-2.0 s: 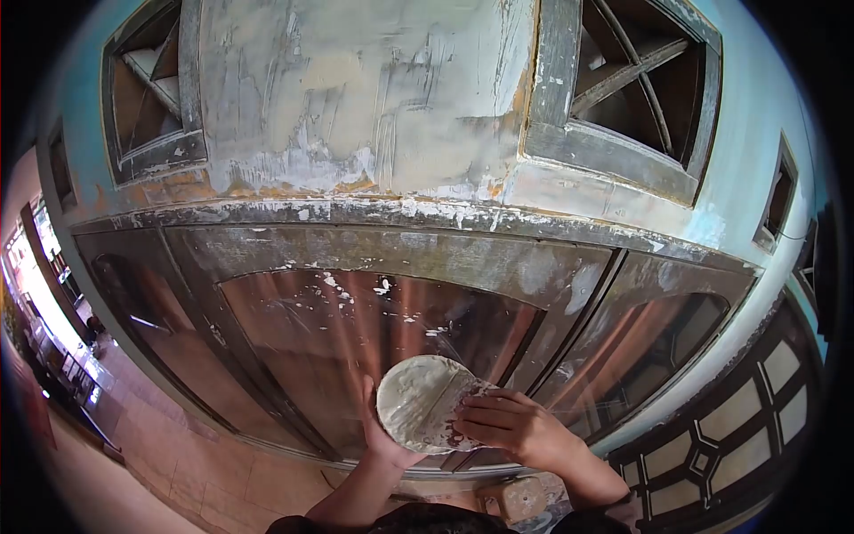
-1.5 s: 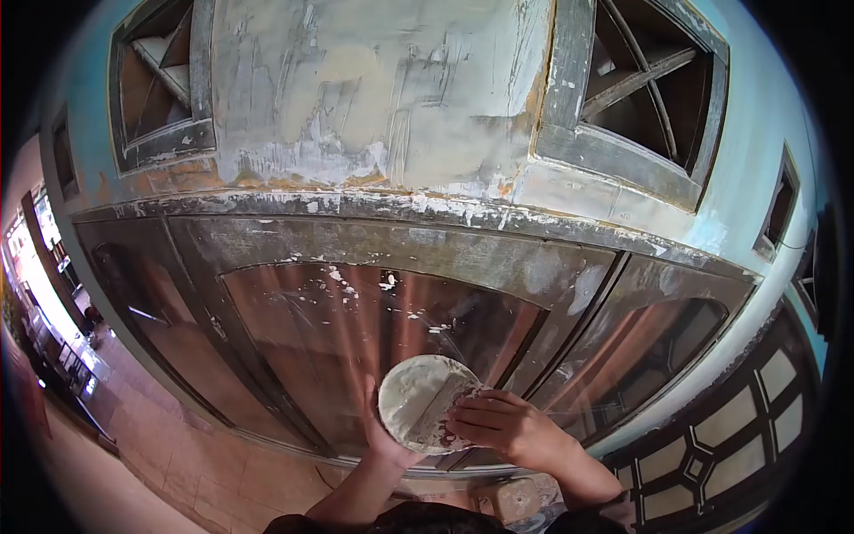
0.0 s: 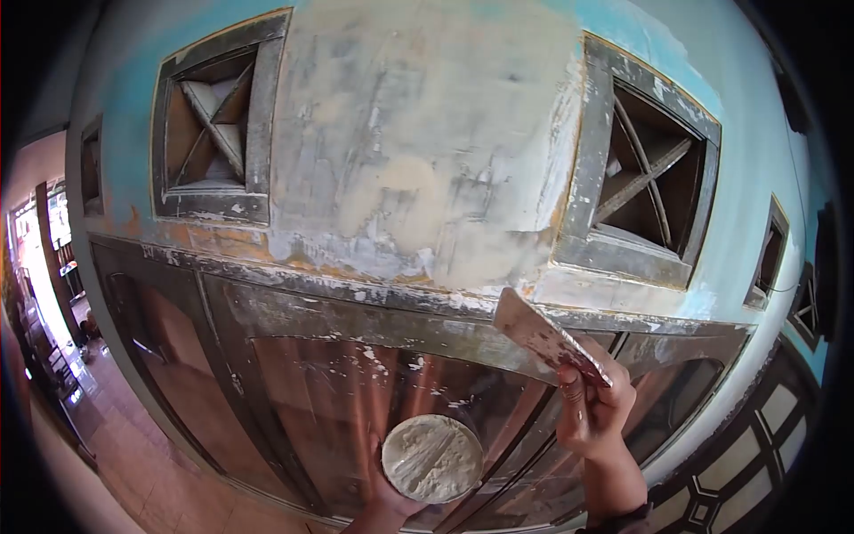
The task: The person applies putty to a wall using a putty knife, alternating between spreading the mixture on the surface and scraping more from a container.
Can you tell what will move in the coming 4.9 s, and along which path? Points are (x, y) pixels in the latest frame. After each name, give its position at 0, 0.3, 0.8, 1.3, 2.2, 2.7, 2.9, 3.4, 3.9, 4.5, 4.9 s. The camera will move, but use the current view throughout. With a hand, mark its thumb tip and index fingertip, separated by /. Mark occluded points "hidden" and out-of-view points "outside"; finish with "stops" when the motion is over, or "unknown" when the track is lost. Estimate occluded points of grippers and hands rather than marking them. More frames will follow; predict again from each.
round tub of putty: (432, 458) (415, 449) (389, 447) (393, 445) (389, 455) (370, 451) (376, 451) (369, 449) stops
flat reddish putty scraper: (544, 336) (539, 218) (510, 103) (508, 149) (510, 104) (475, 222) (519, 89) (516, 73) (496, 119) (514, 83) (455, 298)
left hand: (370, 435)/(426, 423) (356, 422)/(418, 414) (331, 417)/(395, 415) (343, 414)/(397, 410) (336, 426)/(388, 423) (320, 421)/(375, 420) (323, 423)/(377, 421) (314, 425)/(368, 421) (312, 423)/(360, 416) stops
right hand: (557, 369)/(557, 356) (548, 275)/(545, 219) (507, 149)/(503, 96) (521, 206)/(491, 145) (557, 161)/(518, 89) (514, 283)/(468, 214) (545, 142)/(503, 78) (552, 127)/(513, 62) (537, 182)/(502, 114) (535, 149)/(501, 86) (471, 339)/(441, 288)

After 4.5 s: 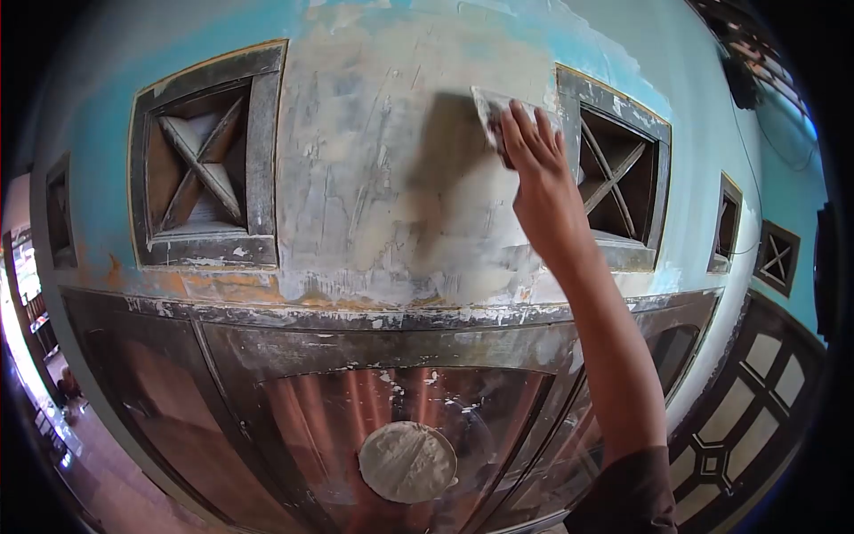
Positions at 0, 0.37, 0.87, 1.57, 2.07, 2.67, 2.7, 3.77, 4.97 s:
round tub of putty: (408, 462) (399, 465) (399, 471) (397, 473) (394, 476) (378, 471) (378, 471) (393, 471) (460, 472)
flat reddish putty scraper: (511, 123) (470, 312) (462, 312) (492, 260) (485, 329) (456, 334) (455, 333) (508, 208) (517, 436)
left hand: (346, 452)/(396, 432) (340, 450)/(388, 434) (341, 458)/(388, 443) (339, 460)/(382, 443) (337, 460)/(385, 444) (319, 461)/(364, 442) (320, 461)/(364, 442) (359, 499)/(377, 452) (399, 461)/(446, 445)
right hand: (529, 178)/(502, 126) (488, 344)/(460, 305) (463, 356)/(446, 318) (513, 306)/(486, 255) (500, 368)/(478, 330) (465, 376)/(439, 341) (473, 367)/(444, 329) (529, 248)/(495, 204) (523, 453)/(520, 441)

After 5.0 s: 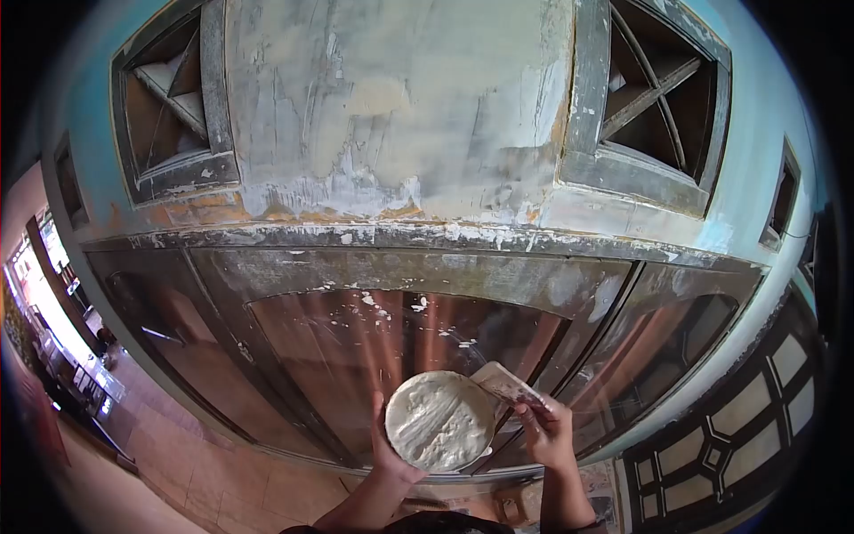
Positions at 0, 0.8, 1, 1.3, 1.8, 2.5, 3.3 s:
round tub of putty: (439, 421) (457, 420) (455, 420) (456, 418) (459, 416) (469, 412) (473, 409)
flat reddish putty scraper: (511, 390) (553, 409) (494, 436) (489, 431) (493, 427) (535, 382) (663, 222)
left hand: (375, 397)/(428, 387) (393, 402)/(446, 389) (396, 400)/(449, 388) (397, 399)/(451, 386) (401, 397)/(456, 383) (410, 392)/(461, 380) (414, 391)/(464, 371)
right hand: (514, 412)/(513, 396) (556, 422)/(552, 408) (526, 460)/(502, 441) (519, 451)/(491, 434) (519, 442)/(494, 429) (548, 394)/(537, 387) (670, 275)/(679, 238)

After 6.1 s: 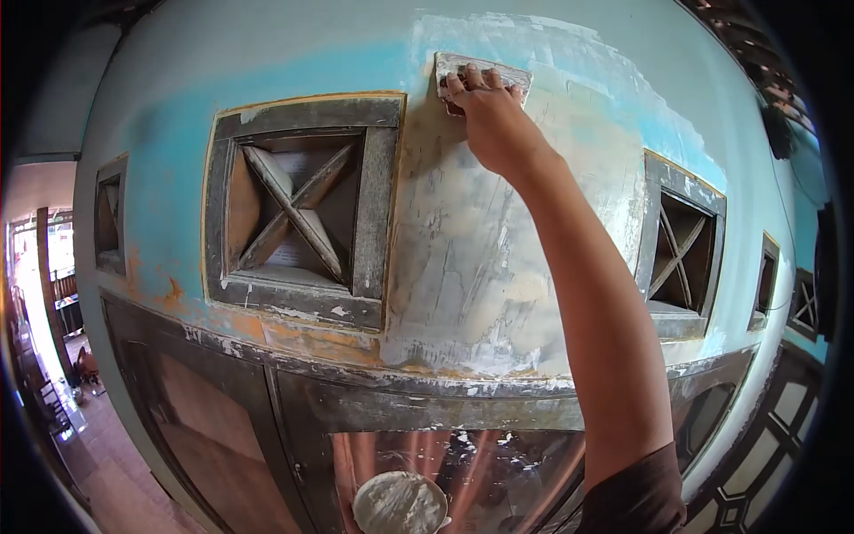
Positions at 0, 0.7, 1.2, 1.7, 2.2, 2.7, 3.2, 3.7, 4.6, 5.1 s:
flat reddish putty scraper: (480, 81) (480, 112) (477, 131) (477, 187) (490, 156) (521, 117) (525, 192) (501, 382) (557, 157) (542, 326)
right hand: (473, 110)/(453, 76) (476, 144)/(451, 108) (481, 156)/(457, 117) (475, 229)/(452, 183) (501, 196)/(460, 153) (551, 169)/(508, 114) (551, 262)/(530, 199) (511, 416)/(483, 380) (568, 209)/(543, 160) (549, 376)/(533, 327)

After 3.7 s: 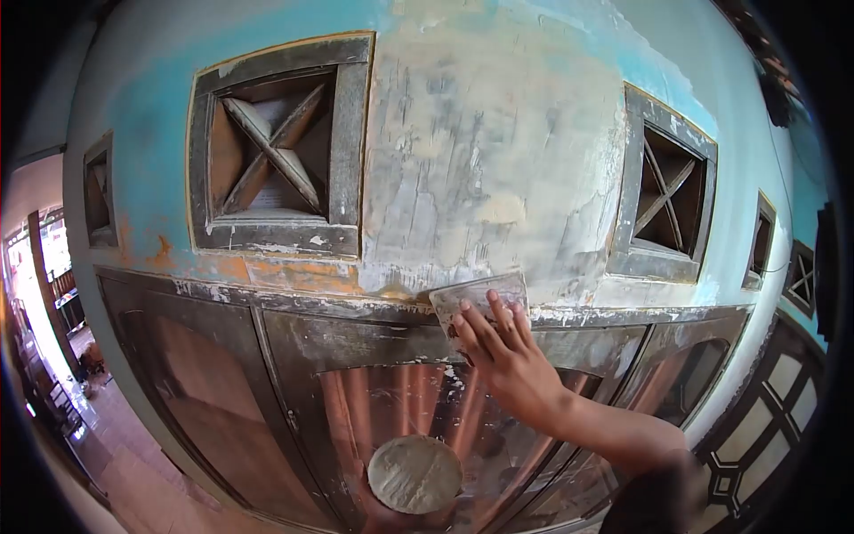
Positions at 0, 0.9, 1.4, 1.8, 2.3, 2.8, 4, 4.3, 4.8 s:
round tub of putty: (415, 474) (422, 471) (418, 475) (425, 475) (442, 473) (464, 463) (529, 464) stops
flat reddish putty scraper: (480, 307) (523, 76) (517, 243) (521, 218) (583, 117) (606, 155) (584, 412) (585, 414) (586, 419)
left hand: (360, 462)/(408, 444) (361, 463)/(407, 444) (359, 466)/(400, 446) (361, 464)/(410, 446) (380, 464)/(429, 447) (403, 456)/(449, 436) (475, 454)/(517, 437) (483, 454)/(522, 437) (476, 455)/(517, 440)
right hand: (493, 344)/(460, 303) (538, 127)/(508, 79) (529, 299)/(507, 242) (527, 259)/(504, 215) (591, 160)/(568, 116) (610, 218)/(601, 166) (594, 424)/(591, 417) stops

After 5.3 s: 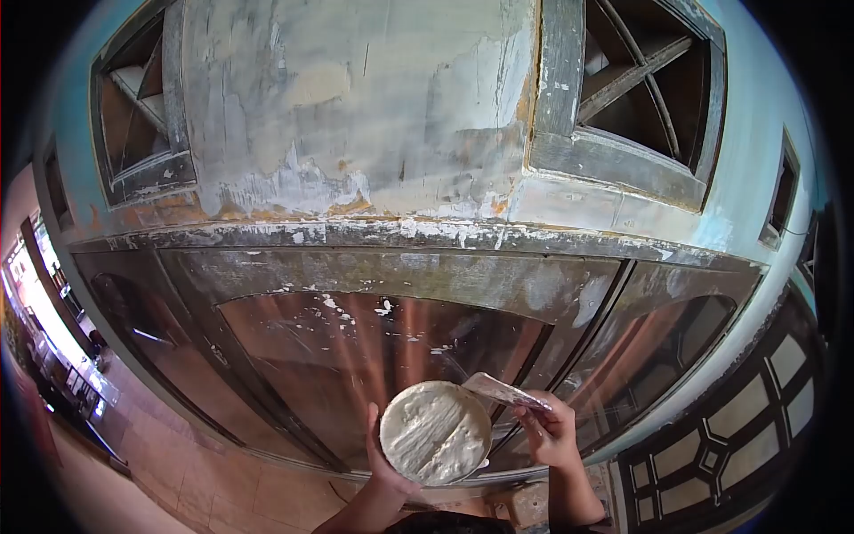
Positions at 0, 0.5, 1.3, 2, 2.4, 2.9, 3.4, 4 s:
flat reddish putty scraper: (507, 392) (490, 407) (498, 419) (529, 419) (525, 428) (524, 415) (464, 453) (461, 449)
right hand: (517, 410)/(516, 399) (514, 431)/(497, 411) (520, 442)/(509, 420) (533, 435)/(532, 424) (526, 441)/(523, 429) (538, 430)/(529, 418) (494, 481)/(471, 463) (484, 473)/(457, 458)

